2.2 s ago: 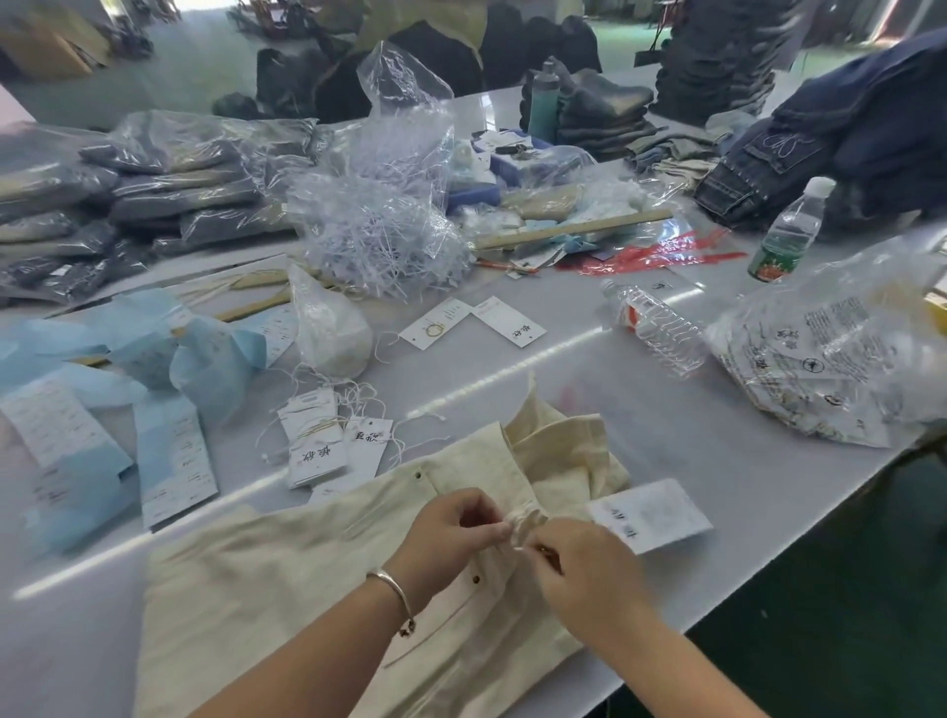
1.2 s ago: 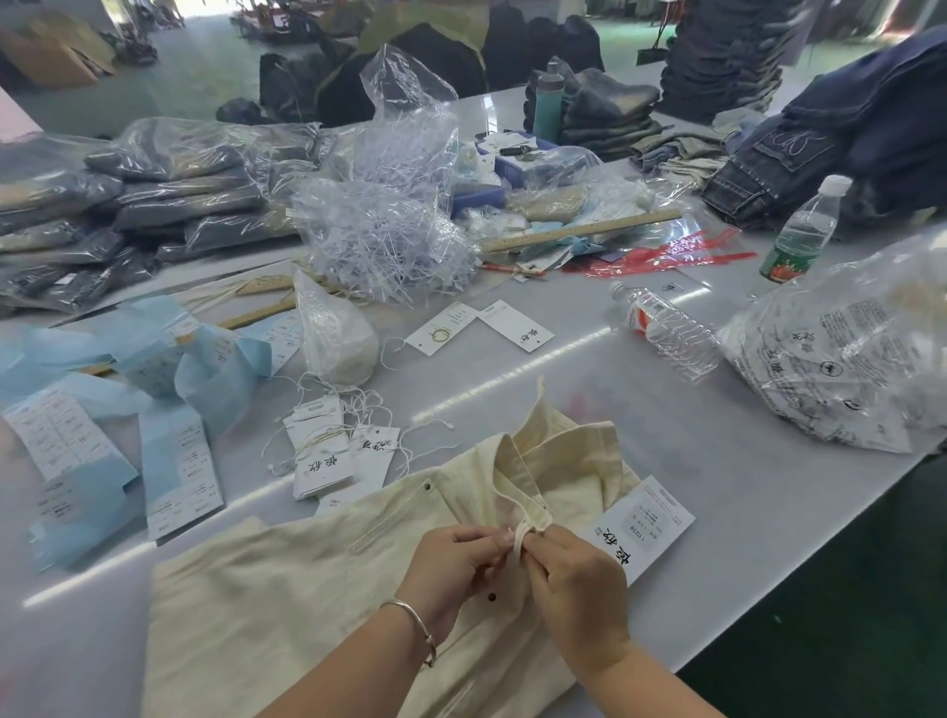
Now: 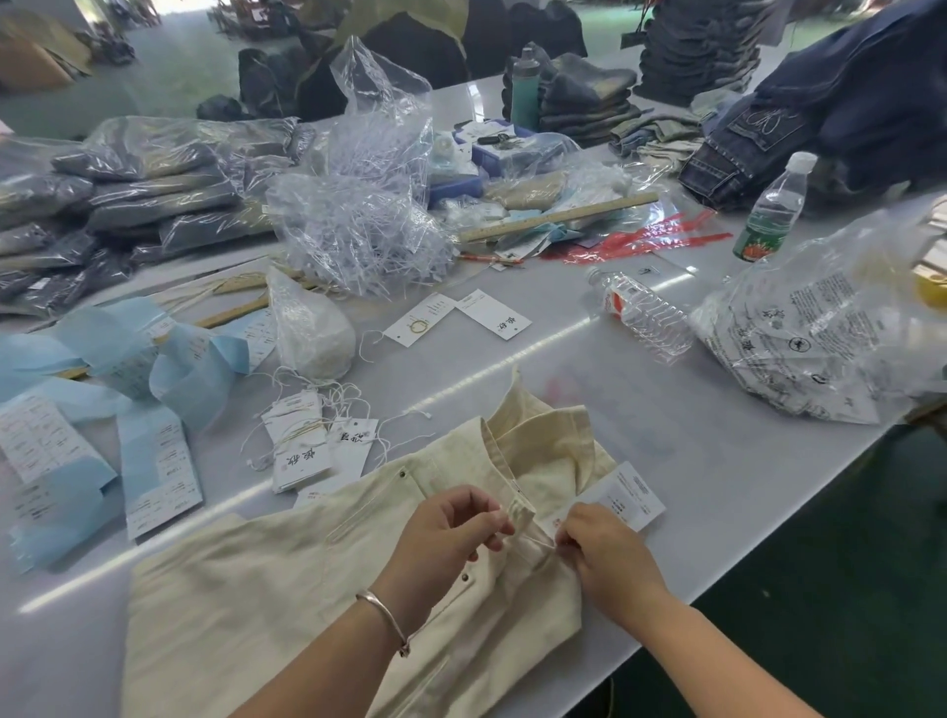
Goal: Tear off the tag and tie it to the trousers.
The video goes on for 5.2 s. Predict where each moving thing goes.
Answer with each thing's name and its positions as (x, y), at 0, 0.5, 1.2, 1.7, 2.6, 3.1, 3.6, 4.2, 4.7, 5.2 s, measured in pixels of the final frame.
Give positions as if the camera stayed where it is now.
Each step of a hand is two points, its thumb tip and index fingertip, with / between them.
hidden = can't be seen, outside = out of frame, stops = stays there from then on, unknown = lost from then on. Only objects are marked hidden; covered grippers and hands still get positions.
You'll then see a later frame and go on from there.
white hang tag with string: (614, 503) (567, 548) (550, 555) (547, 555) (535, 563) (545, 555) hidden hidden hidden (555, 565)
left hand: (506, 516)/(502, 521) (533, 514)/(530, 515) (519, 523)/(512, 528) (516, 527)/(513, 529) (508, 516)/(507, 518) (497, 511)/(495, 514) (512, 510)/(509, 521) (512, 519)/(503, 530) (495, 515)/(493, 526) (511, 510)/(508, 522)
right hand: (563, 537)/(558, 545) (539, 507)/(534, 500) (525, 515)/(519, 512) (519, 518)/(513, 516) (512, 524)/(515, 507) (540, 504)/(532, 507) (524, 515)/(522, 516) (514, 514)/(515, 524) (505, 517)/(507, 520) (521, 525)/(514, 515)

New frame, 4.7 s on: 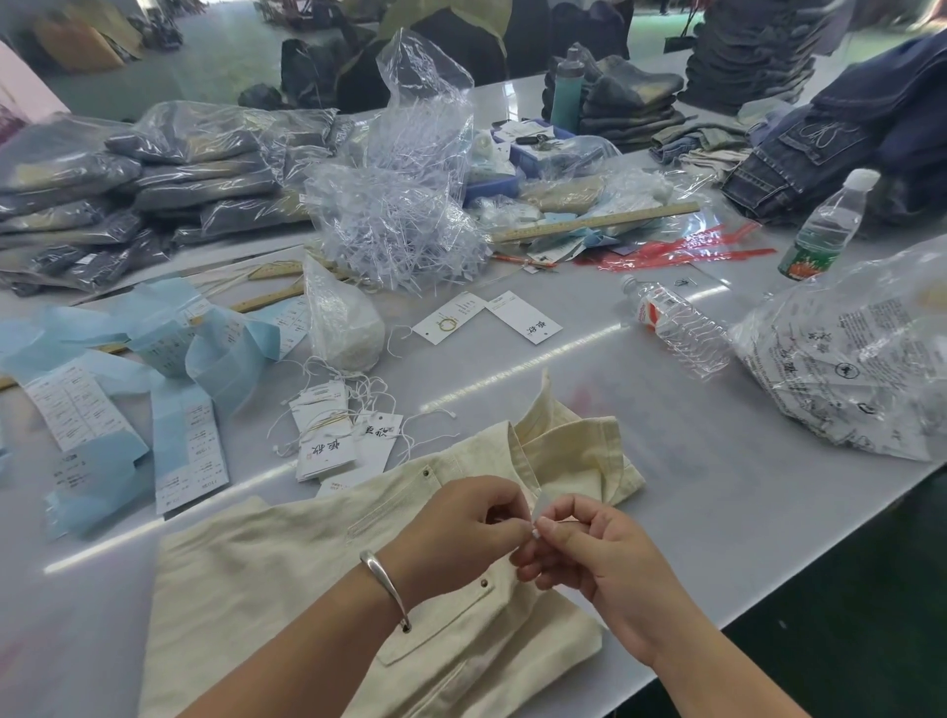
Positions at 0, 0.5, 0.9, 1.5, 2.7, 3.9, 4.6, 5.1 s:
left hand: (523, 524)/(522, 536) (541, 521)/(538, 533) (542, 524)/(539, 534) (533, 529)/(532, 540) (538, 530)/(537, 537) (537, 526)/(541, 537) (543, 532)/(540, 544) (542, 535)/(535, 534)
right hand: (535, 527)/(536, 530) (550, 537)/(543, 526) (554, 537)/(550, 515) (549, 536)/(554, 513) (548, 530)/(553, 505) (552, 537)/(554, 513) (553, 536)/(558, 514) (548, 528)/(551, 512)

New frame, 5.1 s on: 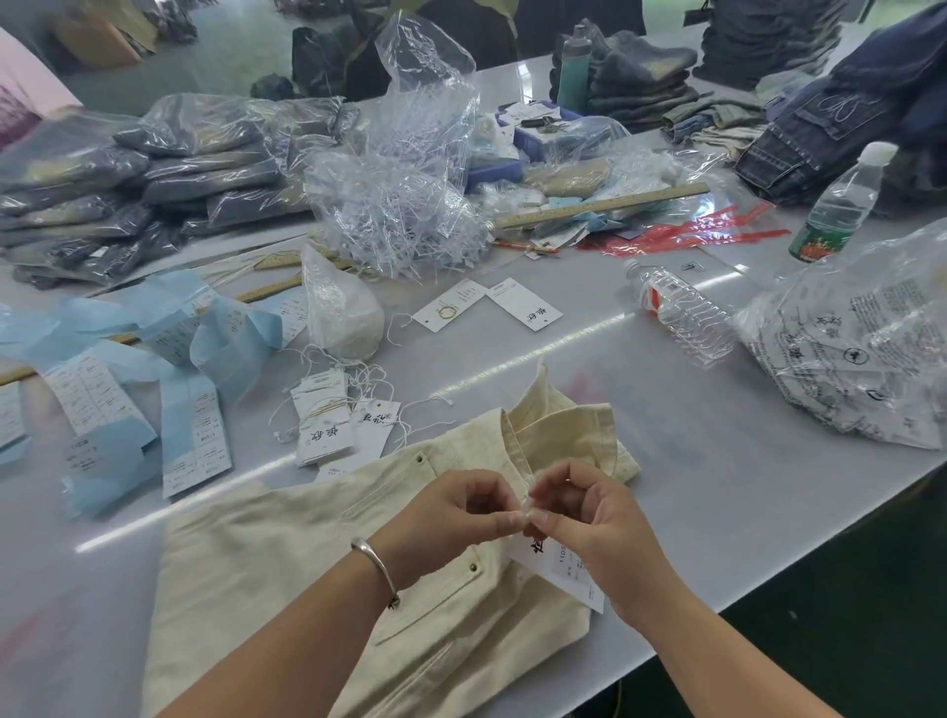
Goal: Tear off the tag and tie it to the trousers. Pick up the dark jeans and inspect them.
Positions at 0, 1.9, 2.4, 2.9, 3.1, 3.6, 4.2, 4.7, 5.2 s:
cream trousers: (388, 551) (394, 568) (352, 589) (580, 388) (672, 378) (636, 381) hidden hidden hidden
left hand: (525, 520)/(518, 520) (243, 704)/(258, 677) (194, 649)/(177, 693) (309, 331)/(307, 377) (472, 222)/(454, 242) (458, 519)/(457, 505) unknown
right hand: (531, 513)/(534, 498) (449, 509)/(460, 467) (423, 489)/(459, 475) unknown

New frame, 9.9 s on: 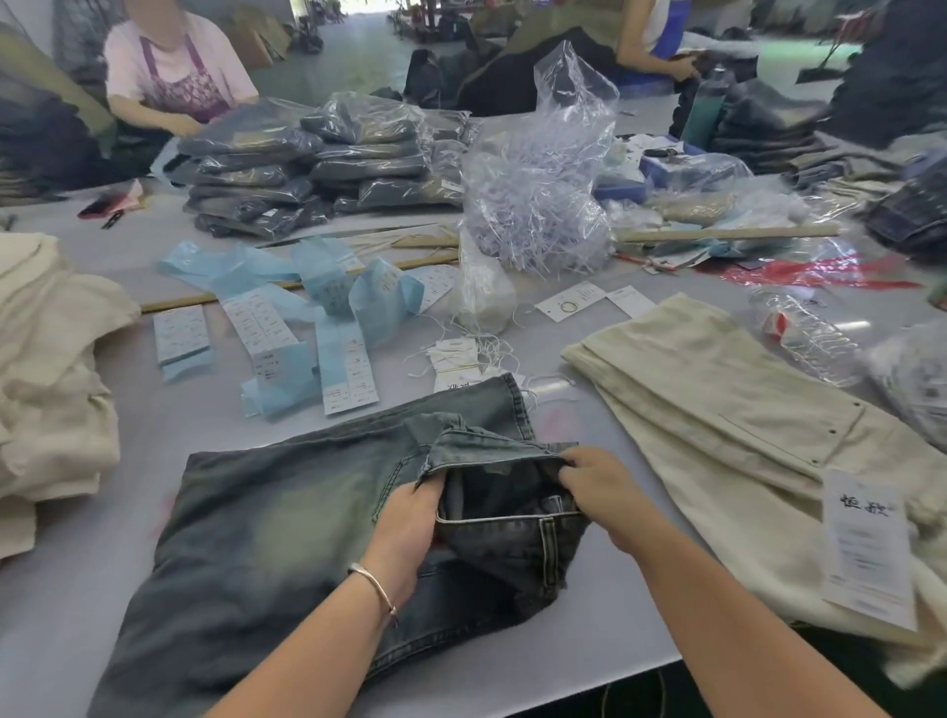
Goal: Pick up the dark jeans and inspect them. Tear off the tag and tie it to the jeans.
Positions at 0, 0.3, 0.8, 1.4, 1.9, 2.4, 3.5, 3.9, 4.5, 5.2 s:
dark faded jeans: (355, 526) (354, 532) (360, 545) (356, 546) (352, 547) (323, 539) (350, 469) (366, 381) stops
curled blue sticker backing strip: (386, 296) (386, 296) (386, 296) (386, 296) (386, 296) (386, 296) (386, 296) (386, 296) (386, 296) (397, 323)
small white printed sticker: hidden hidden hidden hidden hidden hidden hidden (386, 280) (386, 280) (404, 323)
left hand: (444, 460)/(475, 486) (442, 472)/(446, 495) (440, 436)/(417, 453) (442, 430)/(459, 453) (460, 456)/(455, 474) (450, 472)/(431, 502) (317, 406)/(316, 405) (351, 393)/(326, 378) (337, 400)/(330, 397) (374, 320)/(378, 324)
right hand: (568, 479)/(557, 489) (531, 461)/(531, 471) (489, 431)/(490, 441) (470, 446)/(467, 426) (473, 440)/(459, 418) (449, 443)/(444, 426) (391, 435)/(382, 431) (394, 454)/(389, 448) (378, 326)/(367, 273) (366, 376)/(378, 350)

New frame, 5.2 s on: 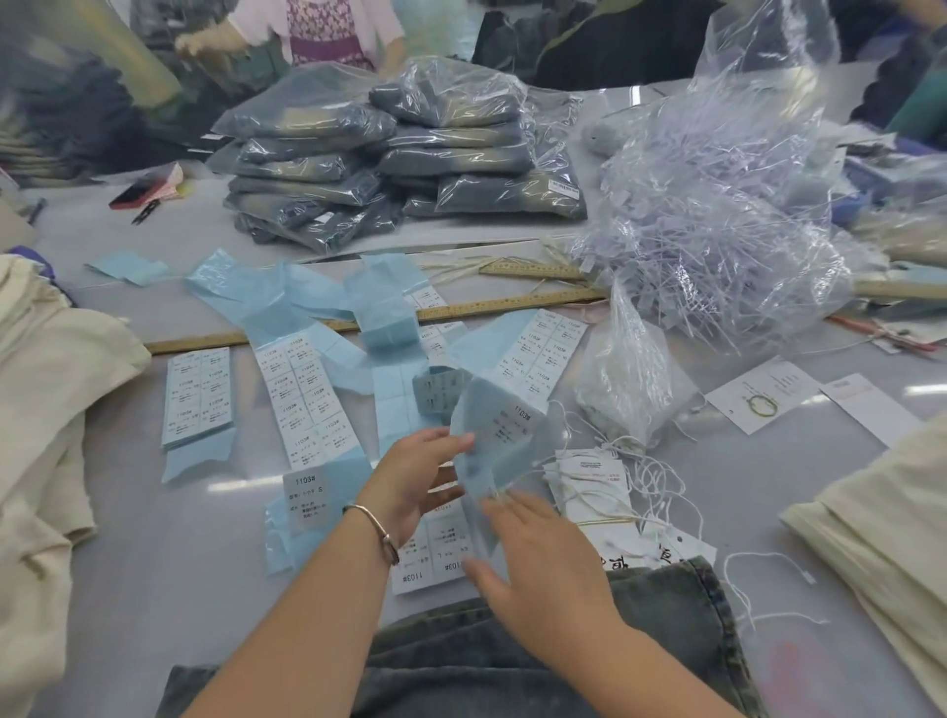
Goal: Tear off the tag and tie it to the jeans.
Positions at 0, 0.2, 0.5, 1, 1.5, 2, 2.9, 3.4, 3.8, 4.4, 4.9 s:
curled blue sticker backing strip: (500, 425) (491, 422) (497, 431) (491, 436) (494, 452) (495, 397) (503, 440) stops
small white printed sticker: (511, 425) (494, 403) (525, 430) (511, 443) (502, 441) (552, 451) (652, 471) (640, 480) (636, 471) (602, 443) (587, 454)
left hand: (473, 438)/(478, 440) (455, 429)/(469, 417) (465, 446)/(486, 427) (482, 442)/(466, 366) (483, 421)/(483, 409) (455, 516)/(454, 517) (618, 586)/(669, 509) (607, 631)/(646, 514) (627, 601)/(643, 501) (632, 571)/(633, 474) (637, 588)/(616, 493)
right hand: (462, 556)/(478, 493) (485, 505)/(498, 476) (521, 456)/(533, 443) (524, 414)/(530, 417) (497, 399)/(494, 399) (511, 368)/(509, 369) (636, 607)/(667, 603) (644, 604)/(651, 602) (643, 596)/(637, 595) (651, 586)/(647, 573) (629, 577)/(630, 580)

